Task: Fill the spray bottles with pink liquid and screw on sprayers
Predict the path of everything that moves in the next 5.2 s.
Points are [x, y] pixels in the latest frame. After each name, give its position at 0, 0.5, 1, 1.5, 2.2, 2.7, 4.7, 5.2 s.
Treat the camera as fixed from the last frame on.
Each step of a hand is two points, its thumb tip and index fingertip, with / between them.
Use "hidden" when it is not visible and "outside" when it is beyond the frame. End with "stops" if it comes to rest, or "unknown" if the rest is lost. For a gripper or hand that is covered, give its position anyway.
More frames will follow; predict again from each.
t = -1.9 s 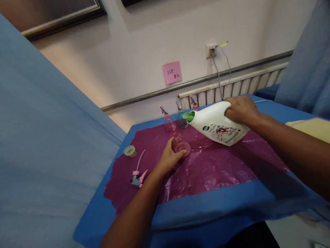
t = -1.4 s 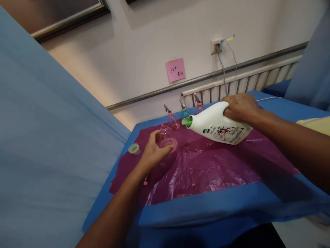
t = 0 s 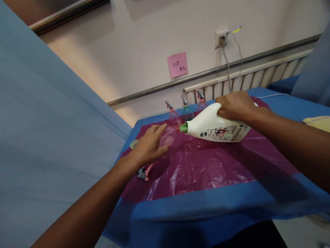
clear pink spray bottle: [168, 138] [169, 137] [170, 136] [171, 134] [171, 133] [172, 131] [174, 128] [178, 125]
left hand: [167, 147]/[169, 126] [165, 148]/[170, 126] [164, 147]/[171, 125] [164, 145]/[173, 123] [161, 142]/[173, 125] [161, 139]/[173, 126] [164, 135]/[176, 122] [170, 128]/[181, 119]

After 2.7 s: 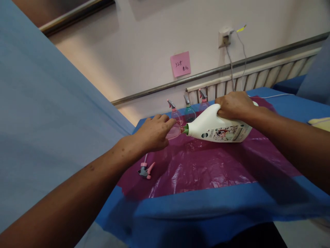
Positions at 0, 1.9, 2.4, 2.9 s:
clear pink spray bottle: [174, 130] [176, 127] [180, 124] [185, 117]
left hand: [163, 138]/[175, 125] [166, 133]/[178, 121] [172, 127]/[183, 118] [179, 118]/[188, 112]

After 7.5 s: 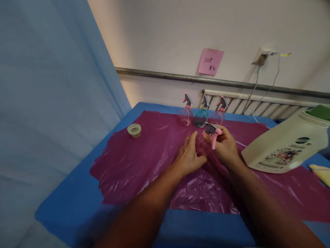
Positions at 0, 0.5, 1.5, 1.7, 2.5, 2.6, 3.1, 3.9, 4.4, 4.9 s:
clear pink spray bottle: [204, 146] [203, 147] [204, 147] [204, 146] [203, 146] [203, 146] [202, 145] [191, 139] [173, 133] [159, 116]
pink and grey sprayer head with tube: [212, 131] [211, 131] [210, 130] [210, 129] [209, 130] [209, 130] [209, 129] [193, 125] [172, 119] [156, 103]
left hand: [205, 156]/[197, 133] [205, 155]/[202, 129] [206, 155]/[202, 128] [205, 155]/[202, 127] [205, 155]/[201, 128] [205, 155]/[201, 127] [205, 155]/[198, 126] [200, 148]/[187, 124] [178, 139]/[173, 124] [166, 119]/[160, 111]
right hand: [202, 138]/[209, 129] [200, 137]/[206, 133] [202, 138]/[206, 127] [206, 137]/[207, 125] [203, 138]/[208, 127] [204, 139]/[208, 126] [204, 138]/[209, 125] [210, 137]/[212, 126] [210, 140]/[210, 129] [209, 140]/[208, 129]

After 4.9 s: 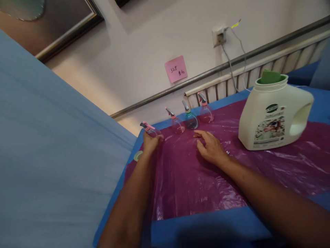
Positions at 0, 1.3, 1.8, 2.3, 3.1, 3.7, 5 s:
clear pink spray bottle: [155, 136] hidden [175, 135] [194, 145] [195, 143] [196, 144] hidden
pink and grey sprayer head with tube: [147, 127] hidden [168, 125] [190, 133] [191, 131] [191, 134] [153, 184]
right hand: [199, 142]/[193, 132] [196, 145]/[189, 136] [199, 137]/[195, 128] [204, 131]/[203, 124] [196, 138]/[196, 128] [191, 139]/[191, 123] [157, 176]/[149, 178]

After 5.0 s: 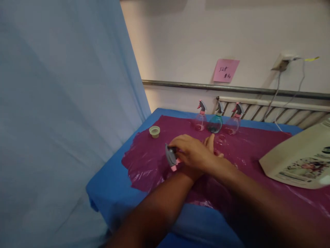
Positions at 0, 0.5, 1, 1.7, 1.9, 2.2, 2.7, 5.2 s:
pink and grey sprayer head with tube: [172, 157] [160, 166] [161, 161] stops
right hand: [176, 153]/[168, 151] [164, 162]/[158, 164] [221, 140]/[216, 139] [240, 136]/[240, 155] [241, 135]/[241, 156] [240, 136]/[240, 156] [245, 135]/[240, 154] unknown

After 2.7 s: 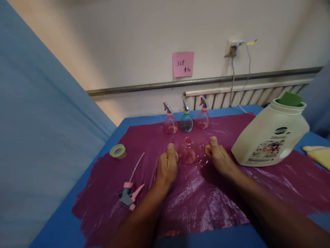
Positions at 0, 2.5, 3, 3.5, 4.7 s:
white detergent jug with green spout: [271, 135] hidden [259, 126] [251, 127] [246, 135]
left hand: [171, 145]/[175, 164] [193, 157]/[182, 139] [192, 156]/[182, 137] [193, 156]/[183, 138] [194, 158]/[186, 138]

